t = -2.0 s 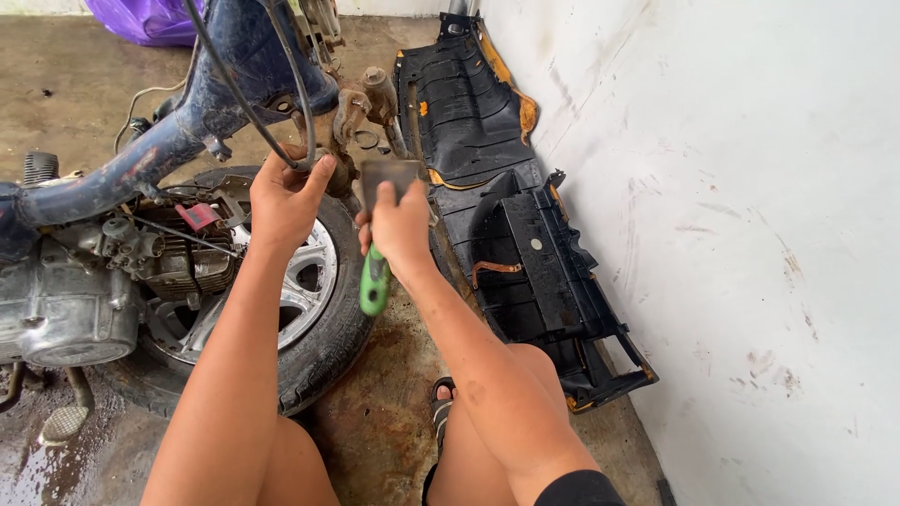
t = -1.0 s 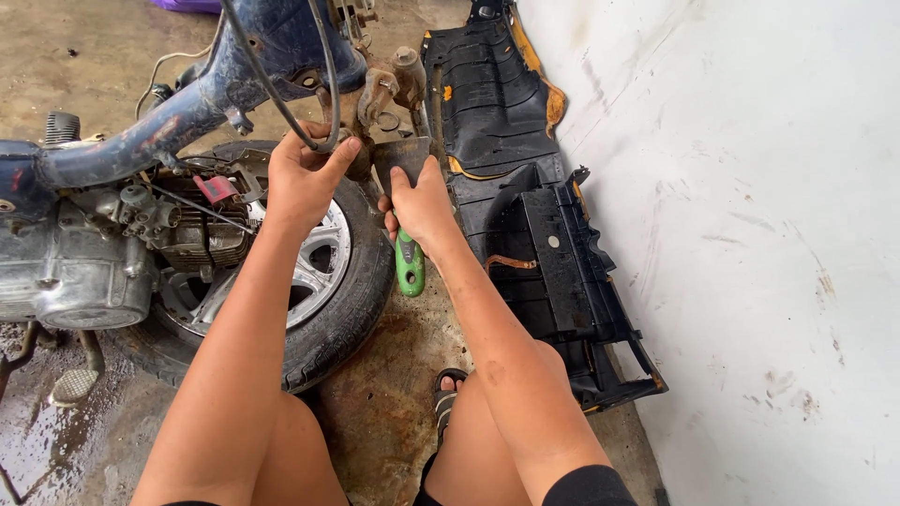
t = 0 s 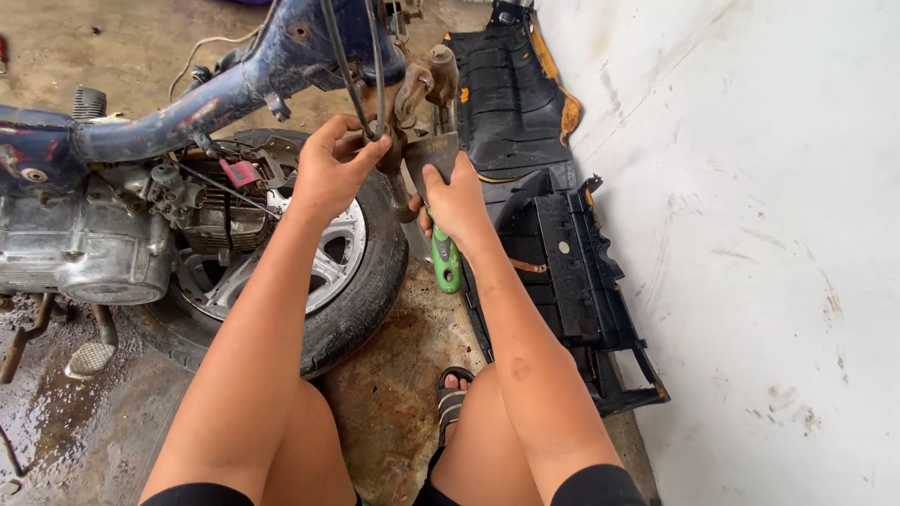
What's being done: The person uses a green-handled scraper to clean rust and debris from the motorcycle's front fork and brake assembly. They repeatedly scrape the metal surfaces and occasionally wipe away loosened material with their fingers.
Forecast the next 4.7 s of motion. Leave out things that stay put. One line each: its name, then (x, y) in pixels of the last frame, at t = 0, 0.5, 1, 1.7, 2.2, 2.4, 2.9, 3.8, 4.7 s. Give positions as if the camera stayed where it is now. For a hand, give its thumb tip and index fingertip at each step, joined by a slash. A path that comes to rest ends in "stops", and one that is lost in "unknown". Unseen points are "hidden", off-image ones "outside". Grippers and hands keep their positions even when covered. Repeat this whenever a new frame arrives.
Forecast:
green-handled metal scraper: (440, 214) (423, 230) (431, 233) (422, 234) (431, 227) (429, 230) (417, 233) (427, 240) (435, 226)
right hand: (429, 167)/(431, 169) (414, 184)/(449, 176) (420, 187)/(450, 179) (408, 185)/(412, 190) (427, 175)/(431, 179) (425, 180)/(454, 178) (414, 183)/(447, 181) (414, 191)/(418, 192) (427, 177)/(444, 173)

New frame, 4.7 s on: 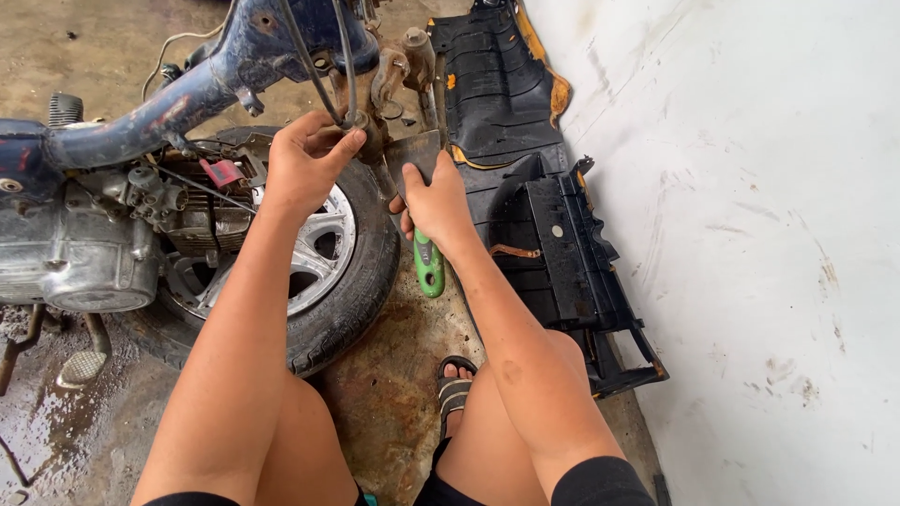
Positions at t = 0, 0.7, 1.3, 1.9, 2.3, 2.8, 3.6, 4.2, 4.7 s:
green-handled metal scraper: (422, 216) (413, 217) (413, 180) (430, 208) (400, 215) (411, 213) (410, 212) (412, 216) (419, 208)
left hand: (361, 132)/(349, 115) (362, 112)/(359, 120) (382, 109)/(367, 128) (373, 113)/(382, 112) (370, 116)/(348, 94) (352, 118)/(362, 120) (353, 120)/(361, 125) (360, 116)/(368, 111) (355, 116)/(364, 110)
right hand: (410, 167)/(428, 162) (405, 166)/(418, 165) (422, 134)/(455, 136) (420, 159)/(447, 153) (408, 160)/(418, 165) (407, 159)/(441, 158) (406, 159)/(430, 162) (408, 159)/(409, 166) (423, 152)/(414, 159)

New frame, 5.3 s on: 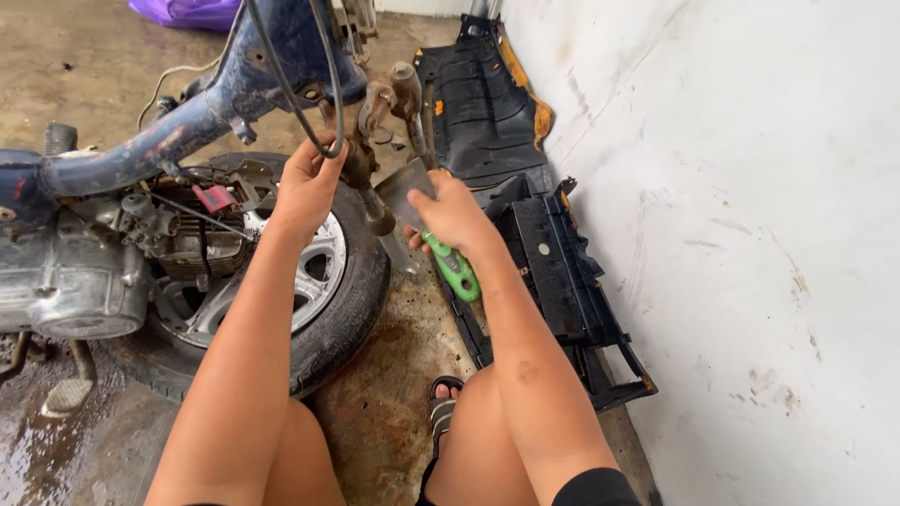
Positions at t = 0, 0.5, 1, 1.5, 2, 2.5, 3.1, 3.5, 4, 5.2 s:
green-handled metal scraper: (430, 232) (409, 174) (399, 157) (406, 166) (419, 143) (452, 195) (420, 199) (422, 184) (424, 177) (406, 167)
left hand: (339, 144)/(348, 134) (343, 140)/(353, 130) (345, 139)/(353, 130) (345, 139)/(352, 132) (343, 143)/(351, 136) (337, 143)/(350, 144) (344, 158)/(331, 130) (364, 175)/(338, 129) (436, 214)/(447, 182) (336, 157)/(329, 131)
right hand: (394, 205)/(411, 193) (400, 176)/(399, 156) (397, 172)/(401, 147) (383, 177)/(397, 144) (408, 154)/(427, 121) (422, 180)/(434, 149) (412, 177)/(420, 149) (425, 154)/(428, 139) (464, 202)/(428, 147) (392, 173)/(389, 174)

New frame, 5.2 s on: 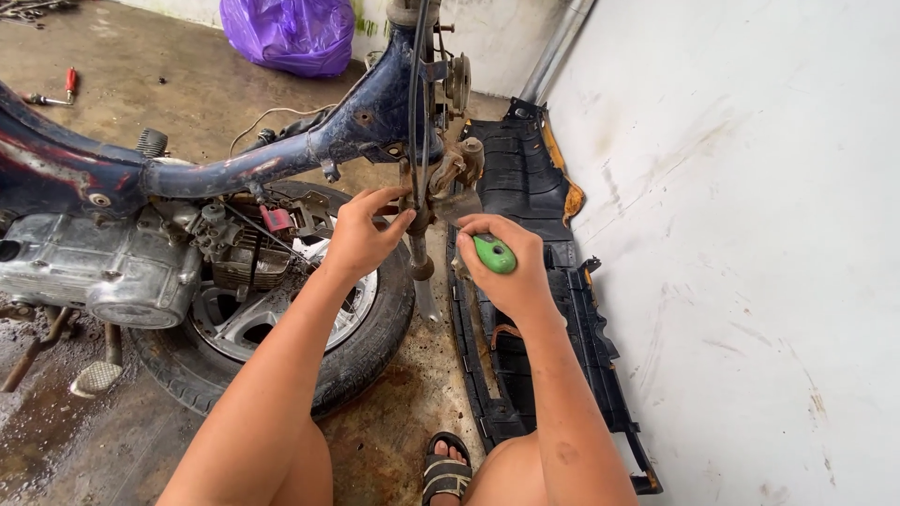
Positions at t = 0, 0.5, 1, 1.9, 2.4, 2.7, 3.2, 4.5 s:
green-handled metal scraper: (475, 232) (502, 237) (487, 235) (477, 237) (476, 237) (478, 235) (504, 231) (520, 229)
right hand: (462, 234)/(459, 235) (487, 225)/(485, 225) (473, 234)/(471, 233) (463, 236)/(461, 238) (464, 234)/(461, 236) (464, 231)/(460, 234) (496, 213)/(489, 214) (551, 217)/(536, 226)

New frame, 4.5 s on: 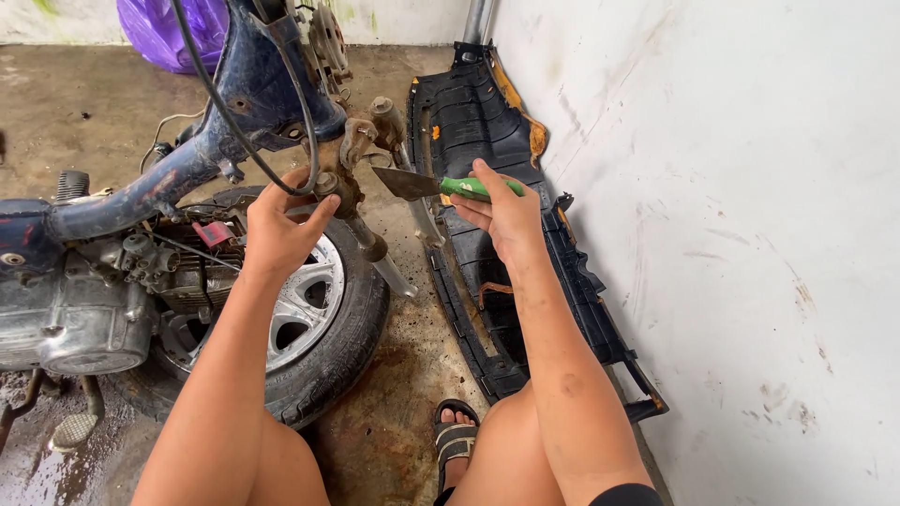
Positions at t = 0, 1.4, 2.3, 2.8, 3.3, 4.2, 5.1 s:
green-handled metal scraper: (447, 186) (382, 215) (388, 207) (386, 207) (389, 206) (434, 158) (453, 82)
right hand: (473, 165)/(466, 179) (380, 240)/(386, 208) (390, 225)/(398, 199) (385, 221)/(391, 197) (388, 223)/(394, 198) (447, 174)/(437, 160) (443, 67)/(441, 79)

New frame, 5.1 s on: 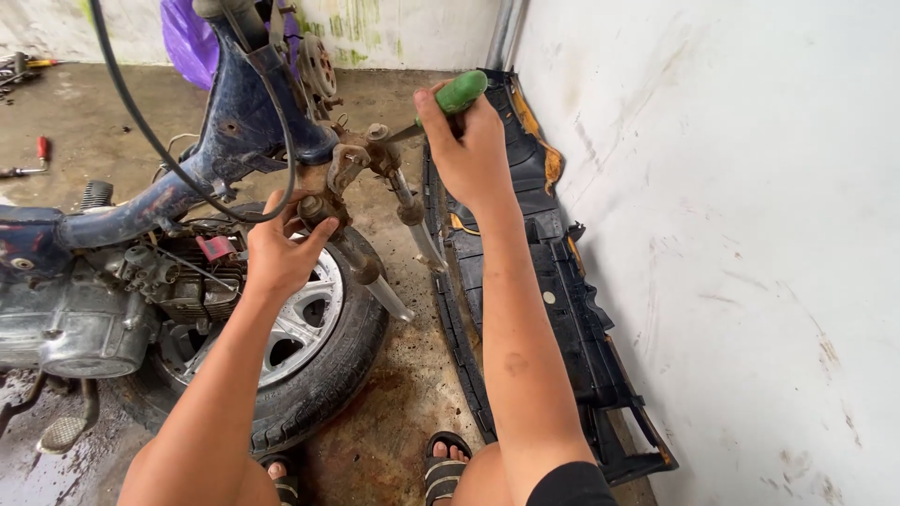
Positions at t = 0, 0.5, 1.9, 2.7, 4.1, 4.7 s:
green-handled metal scraper: (432, 112) (404, 123) (388, 125) (376, 101) (399, 115) (447, 106)
right hand: (419, 97)/(422, 109) (384, 121)/(389, 127) (365, 117)/(374, 118) (354, 96)/(359, 100) (378, 113)/(382, 115) (437, 88)/(436, 108)

